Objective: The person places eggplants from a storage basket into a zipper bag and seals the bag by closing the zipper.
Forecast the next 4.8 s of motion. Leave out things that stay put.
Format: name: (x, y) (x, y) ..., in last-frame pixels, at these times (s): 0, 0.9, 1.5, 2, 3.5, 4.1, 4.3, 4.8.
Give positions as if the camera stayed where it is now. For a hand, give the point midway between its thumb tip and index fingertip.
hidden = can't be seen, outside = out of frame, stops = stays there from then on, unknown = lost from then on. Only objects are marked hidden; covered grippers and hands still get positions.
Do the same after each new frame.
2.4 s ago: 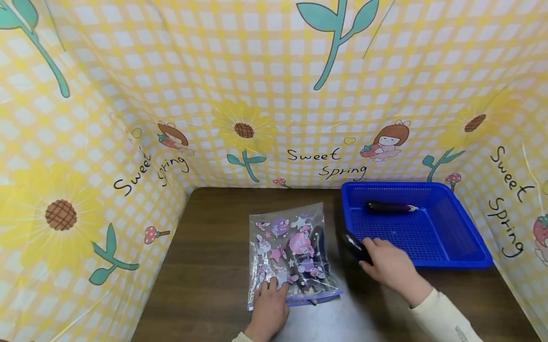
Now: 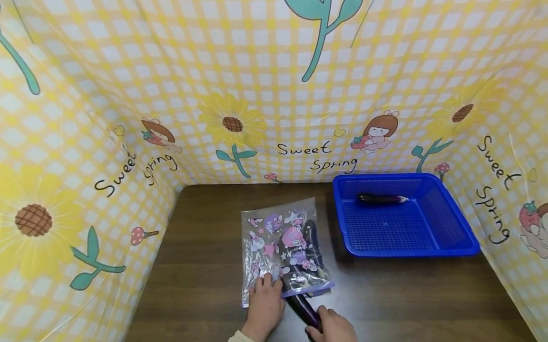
dark purple eggplant: (303, 310) (296, 306) (294, 295) (289, 283) hidden hidden hidden hidden
left hand: (271, 290) (271, 290) (270, 291) (271, 289) (262, 289) (252, 287) stops
right hand: (302, 320) (301, 328) (294, 316) (288, 303) (316, 286) (365, 211) (371, 201) (375, 204)

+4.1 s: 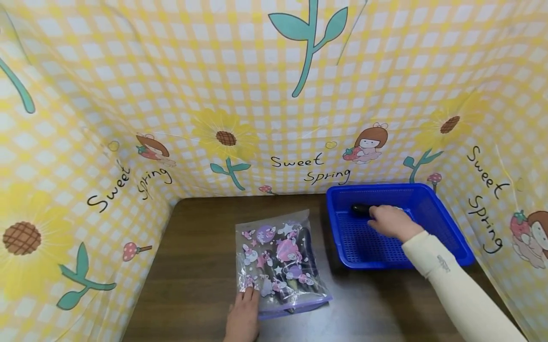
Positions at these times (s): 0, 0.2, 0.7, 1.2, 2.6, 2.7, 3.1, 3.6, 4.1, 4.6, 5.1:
dark purple eggplant: (372, 211) (371, 210) (370, 213) hidden (345, 249) (341, 257) (312, 294) (288, 326) (287, 322) (282, 315) (283, 315)
right hand: (359, 221) (365, 210) (369, 213) unknown

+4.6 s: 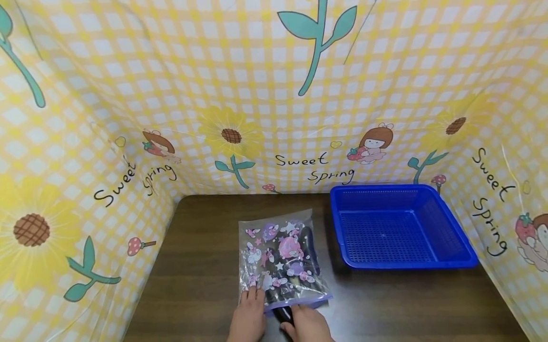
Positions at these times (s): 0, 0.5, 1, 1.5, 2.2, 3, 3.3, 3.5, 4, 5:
dark purple eggplant: (284, 313) (285, 312) (285, 314) (280, 308) (276, 299) hidden hidden hidden hidden hidden
left hand: (253, 301) (249, 301) (249, 300) (250, 302) (251, 301) (251, 301) (250, 307) (250, 311) (234, 295) (272, 327)
right hand: (278, 315) (280, 317) (290, 330) (280, 320) (273, 305) (282, 296) unknown

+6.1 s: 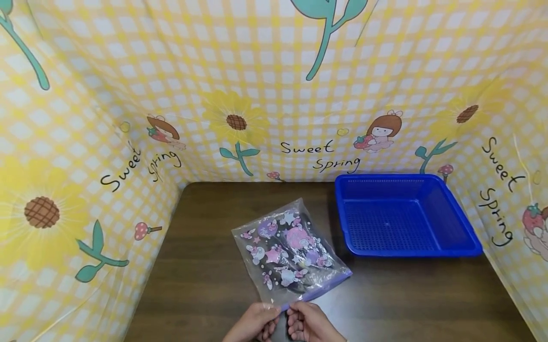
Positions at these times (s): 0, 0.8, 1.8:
right hand: (281, 307) (284, 299) (294, 292)

